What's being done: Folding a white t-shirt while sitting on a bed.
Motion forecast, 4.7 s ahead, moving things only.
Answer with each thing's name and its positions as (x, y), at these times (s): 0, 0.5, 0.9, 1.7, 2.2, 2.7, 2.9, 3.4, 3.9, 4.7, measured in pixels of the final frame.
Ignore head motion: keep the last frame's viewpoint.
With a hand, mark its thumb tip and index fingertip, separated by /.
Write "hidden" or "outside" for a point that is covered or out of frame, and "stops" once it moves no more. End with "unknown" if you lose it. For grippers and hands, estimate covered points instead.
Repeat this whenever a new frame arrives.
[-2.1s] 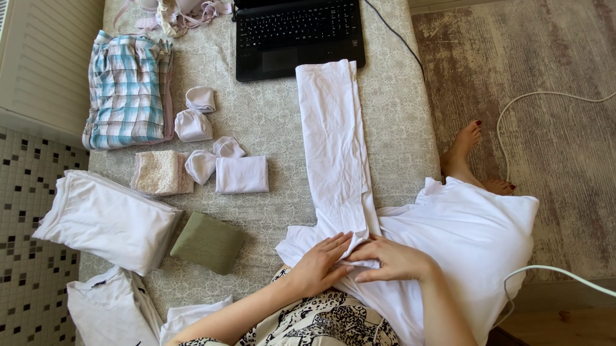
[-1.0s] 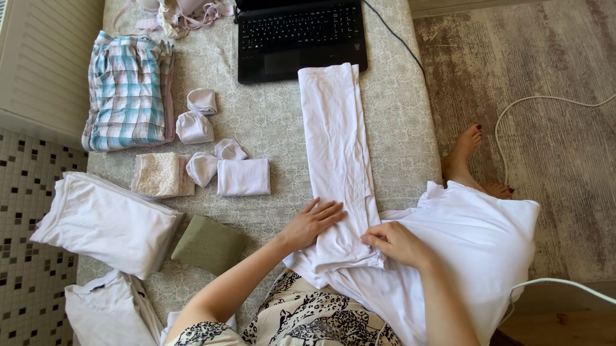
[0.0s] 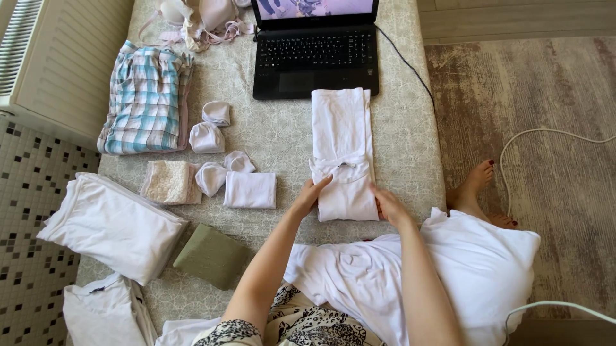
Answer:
left hand: (330, 175)/(331, 181) (331, 195)/(328, 195) (330, 196)/(330, 199) (332, 197)/(331, 201) (331, 196)/(332, 199) (331, 196)/(332, 199) (332, 196)/(331, 201) (327, 192)/(327, 185) (328, 193)/(314, 179) (319, 191)/(306, 180)
right hand: (378, 179)/(366, 195) (357, 202)/(363, 203) (356, 208)/(368, 211) (355, 208)/(367, 212) (355, 207)/(368, 212) (355, 207)/(369, 212) (355, 206)/(369, 211) (364, 196)/(373, 208) (369, 195)/(373, 202) (369, 196)/(378, 198)

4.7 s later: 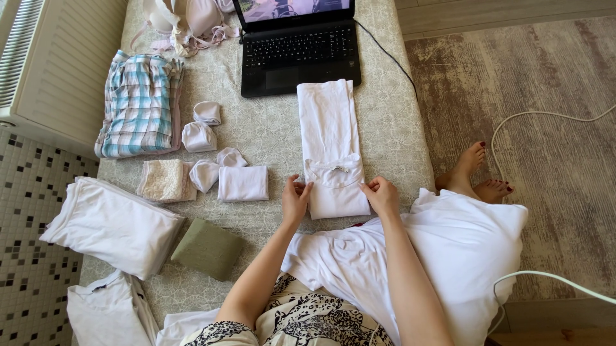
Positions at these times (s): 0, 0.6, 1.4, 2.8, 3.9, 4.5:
white t-shirt: (331, 151) (332, 150) (356, 158) (352, 165) (352, 163) (356, 158)
left hand: (311, 182)/(298, 173) (326, 183)/(328, 183) (324, 170)/(346, 174) (317, 228)/(316, 222) (309, 211)/(304, 198) (317, 190)/(321, 183)
right hand: (360, 185)/(369, 187) (360, 183)/(369, 189) (376, 186)/(382, 176) (393, 120)/(403, 106) (339, 212)/(326, 191) (344, 208)/(341, 197)

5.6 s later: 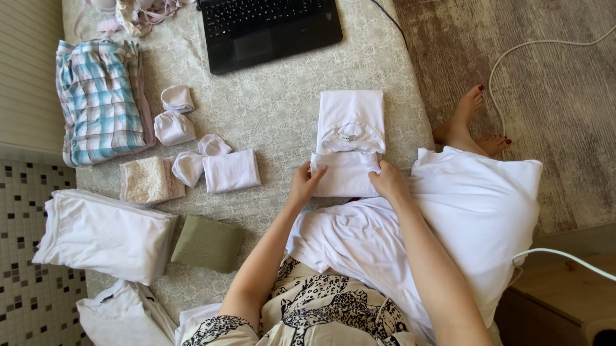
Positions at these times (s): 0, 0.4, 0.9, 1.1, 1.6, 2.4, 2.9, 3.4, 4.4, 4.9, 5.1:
white t-shirt: (349, 144) (349, 143) (353, 144) (354, 145) (354, 139) (351, 134) (353, 139) (350, 129) (347, 124) stops
left hand: (324, 167)/(321, 172) (316, 135)/(319, 139) (332, 95)/(334, 98) (333, 90)/(333, 97) (335, 89)/(333, 88) (334, 81)/(328, 74) (381, 114)/(373, 88) (362, 97)/(355, 82) (320, 132)/(317, 136) (329, 182)/(334, 157) (322, 173)/(327, 158)
right hand: (373, 171)/(380, 171) (376, 147)/(384, 158) (389, 102)/(386, 108) (388, 100)/(389, 91) (381, 104)/(390, 85) (382, 100)/(388, 80) (393, 95)/(397, 80) (390, 118)/(391, 118) (374, 138)/(380, 146) (371, 138)/(378, 133) (360, 144)/(357, 135)

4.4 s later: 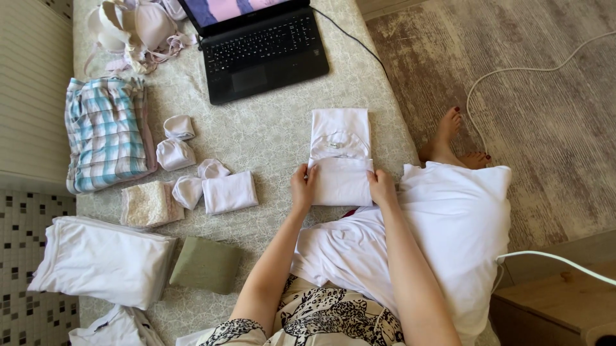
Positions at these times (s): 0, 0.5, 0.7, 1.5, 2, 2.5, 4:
left hand: (316, 166)/(313, 170) (326, 214)/(329, 190) (319, 205)/(322, 191) (314, 130)/(317, 136) (312, 146)/(313, 154) (304, 137)/(299, 137) (367, 110)/(347, 121)
right hand: (368, 171)/(374, 178) (364, 170)/(370, 165) (354, 177)/(351, 168) (378, 144)/(365, 151) (363, 142)/(364, 148) (388, 137)/(378, 150) (365, 148)/(372, 158)

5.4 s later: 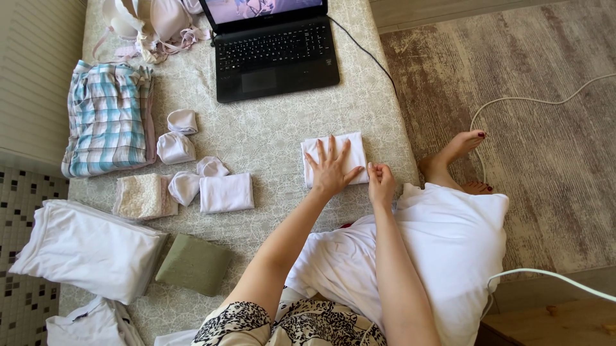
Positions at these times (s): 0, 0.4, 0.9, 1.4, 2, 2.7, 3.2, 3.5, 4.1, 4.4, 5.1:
white t-shirt: (334, 161) (332, 162) (330, 162) (327, 164) (352, 177) (360, 183) (354, 187) (355, 189) stops
left hand: (362, 168)/(348, 141) (360, 169)/(345, 141) (303, 147)/(295, 153) (303, 153)/(298, 149) (325, 173)/(321, 169) (330, 177)/(327, 179) (320, 178)/(320, 180) (317, 194)/(315, 190) (326, 204)/(318, 197) stops
right hand: (370, 163)/(372, 169) (367, 166)/(369, 170) (360, 172)/(367, 173) (356, 175)/(362, 178) (373, 188)/(386, 189) (381, 186)/(393, 192) (381, 196)/(387, 198) (384, 200)/(389, 198) (385, 203)/(387, 203) stops

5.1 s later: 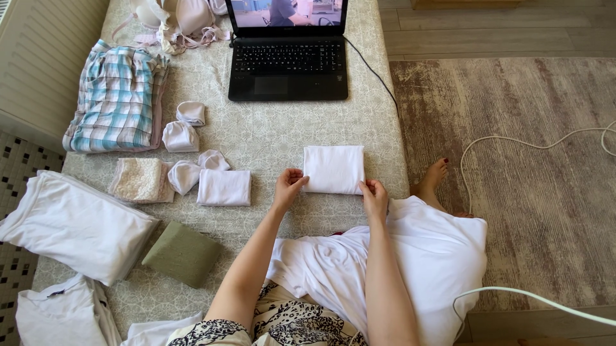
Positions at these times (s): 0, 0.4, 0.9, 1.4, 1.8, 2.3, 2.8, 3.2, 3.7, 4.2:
white t-shirt: (334, 169) (334, 169) (334, 169) (335, 169) (336, 169) (338, 170) (342, 176) (352, 178) (338, 188) (336, 188)
left hand: (307, 177)/(301, 172) (307, 177)/(302, 171) (308, 177)/(303, 171) (308, 177)/(304, 172) (309, 178)/(304, 173) (313, 177)/(305, 171) (331, 184)/(331, 176) (342, 203)/(348, 192) (334, 229)/(344, 223) (314, 175)/(311, 175)
right hand: (361, 182)/(362, 183) (361, 182)/(363, 182) (362, 181)/(364, 182) (363, 182)/(365, 182) (363, 182)/(366, 182) (361, 183)/(368, 181) (356, 183)/(372, 171) (388, 177)/(360, 170) (349, 187)/(349, 185) (353, 182)/(354, 174)

